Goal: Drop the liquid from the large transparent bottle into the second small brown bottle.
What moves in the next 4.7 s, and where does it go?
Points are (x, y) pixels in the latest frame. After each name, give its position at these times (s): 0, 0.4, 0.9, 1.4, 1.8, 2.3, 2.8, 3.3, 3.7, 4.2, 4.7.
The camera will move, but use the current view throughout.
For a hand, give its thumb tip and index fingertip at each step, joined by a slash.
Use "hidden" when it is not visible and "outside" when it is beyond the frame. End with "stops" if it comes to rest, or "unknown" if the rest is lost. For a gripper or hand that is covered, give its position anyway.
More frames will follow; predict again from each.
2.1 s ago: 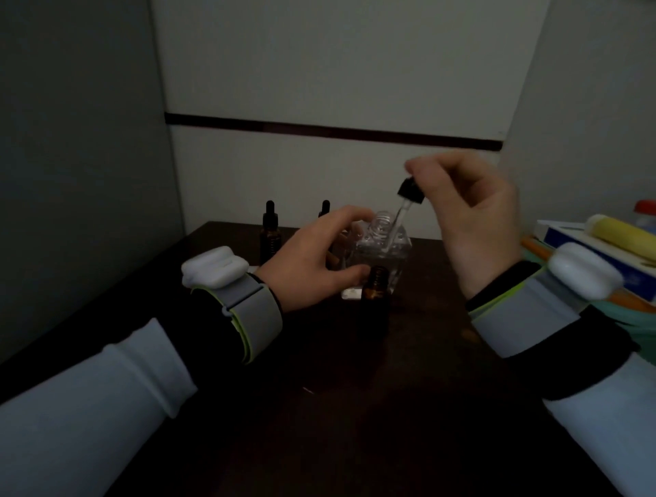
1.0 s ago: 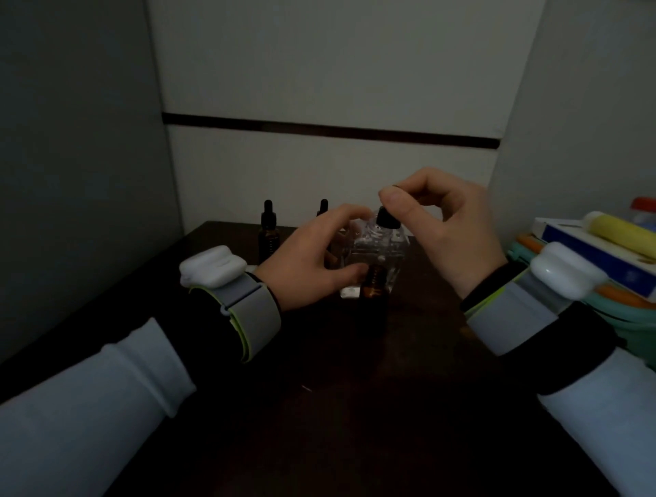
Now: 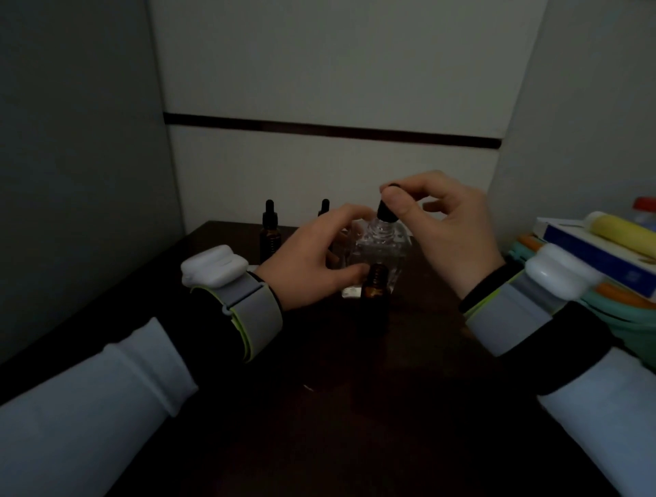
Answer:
glass dropper with black cap: (386, 213) (387, 215) (411, 183) (393, 212) (385, 226) (385, 223) (426, 169) (386, 217) (388, 218) (391, 214) (401, 204)
right hand: (385, 187)/(380, 183) (382, 188)/(385, 190) (421, 151)/(414, 150) (390, 176)/(389, 184) (380, 192)/(380, 202) (383, 191)/(380, 200) (442, 137)/(436, 134) (381, 188)/(387, 196) (385, 188)/(392, 197) (390, 181)/(397, 192) (403, 165)/(411, 177)

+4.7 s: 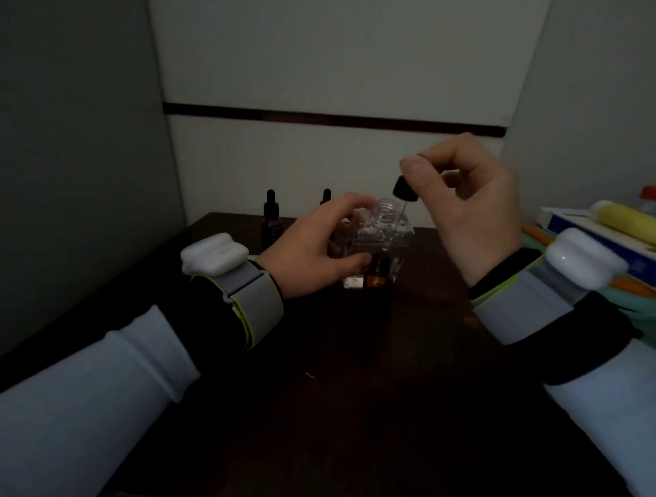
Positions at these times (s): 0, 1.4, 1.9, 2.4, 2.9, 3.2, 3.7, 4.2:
glass dropper with black cap: (405, 191) (391, 205) (389, 205) (389, 206) (418, 169) (425, 168) (393, 206) (392, 212)
right hand: (407, 151)/(415, 163) (390, 172)/(397, 181) (390, 172)/(395, 182) (387, 176)/(395, 183) (428, 128)/(430, 137) (433, 127)/(435, 136) (390, 170)/(395, 185) (388, 174)/(393, 187)

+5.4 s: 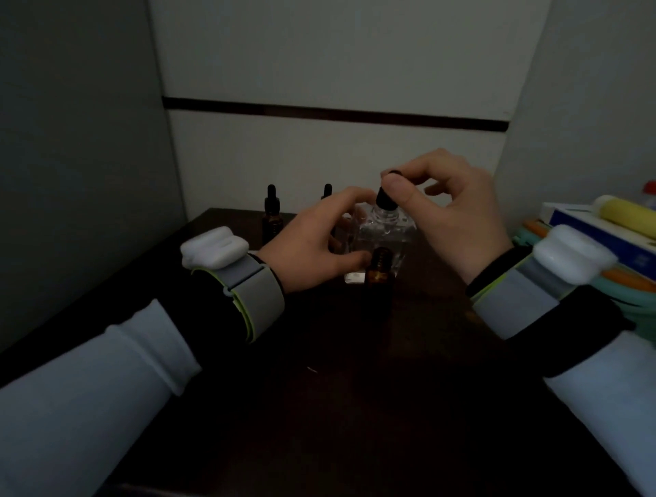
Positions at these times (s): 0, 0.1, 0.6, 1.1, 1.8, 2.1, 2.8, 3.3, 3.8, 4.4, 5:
glass dropper with black cap: (386, 201) (388, 202) (389, 202) (384, 202) (442, 148) (406, 186) (395, 200) (424, 158) (387, 198) (391, 200) (408, 171)
right hand: (388, 171)/(385, 178) (389, 170)/(393, 181) (388, 170)/(391, 180) (387, 180)/(376, 171) (463, 111)/(456, 111) (410, 147)/(413, 156) (398, 165)/(394, 175) (443, 121)/(434, 121) (388, 169)/(388, 179) (391, 170)/(396, 181) (418, 140)/(419, 140)

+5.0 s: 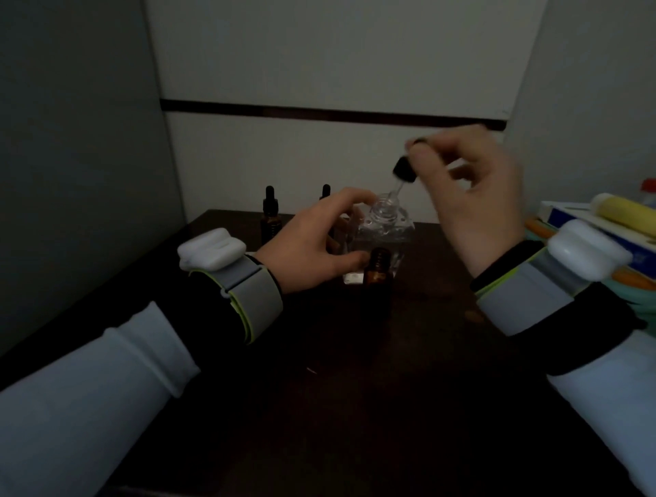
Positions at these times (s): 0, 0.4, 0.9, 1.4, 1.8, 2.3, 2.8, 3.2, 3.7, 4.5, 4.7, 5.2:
glass dropper with black cap: (405, 171) (401, 187) (386, 211) (423, 164) (388, 199) (383, 201) (383, 201) (437, 146) (392, 206) (431, 153) (392, 193) (388, 200)
right hand: (415, 140)/(416, 140) (408, 150)/(412, 160) (383, 179)/(388, 190) (436, 129)/(433, 129) (387, 171)/(394, 177) (387, 173)/(390, 180) (386, 176)/(385, 179) (456, 111)/(461, 114) (391, 171)/(400, 184) (451, 119)/(459, 116) (397, 164)/(400, 169) (391, 173)/(395, 181)

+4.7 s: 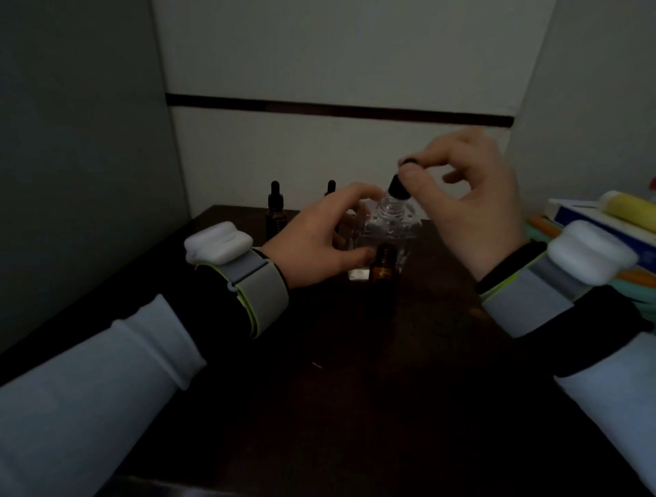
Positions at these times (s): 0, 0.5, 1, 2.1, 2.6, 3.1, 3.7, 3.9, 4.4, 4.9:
glass dropper with black cap: (400, 189) (396, 195) (396, 196) (407, 194) (399, 200) (418, 181) (393, 197) (397, 198) (395, 197) (452, 149)
right hand: (405, 159)/(408, 164) (399, 168)/(403, 176) (395, 169)/(402, 179) (412, 158)/(421, 169) (401, 167)/(410, 178) (430, 142)/(433, 153) (398, 170)/(398, 175) (399, 170)/(404, 178) (397, 170)/(403, 177) (473, 109)/(477, 112)

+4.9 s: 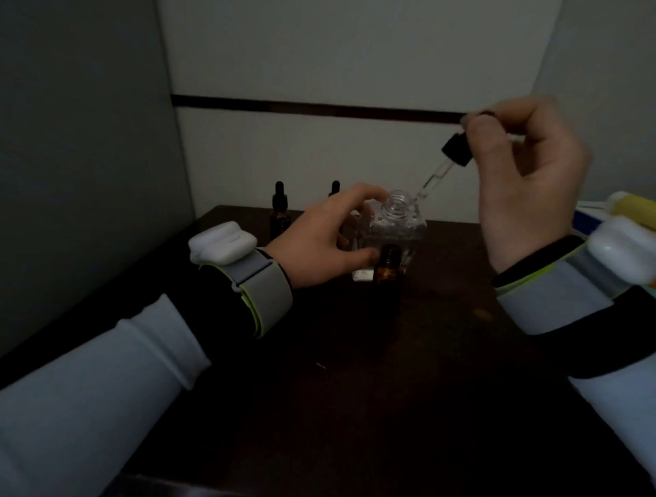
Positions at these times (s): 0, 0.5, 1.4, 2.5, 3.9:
glass dropper with black cap: (458, 150) (406, 199) (415, 193) (402, 198) (403, 201)
right hand: (479, 109)/(484, 112) (408, 163)/(414, 174) (421, 157)/(419, 166) (408, 169)/(402, 178) (406, 166)/(408, 177)

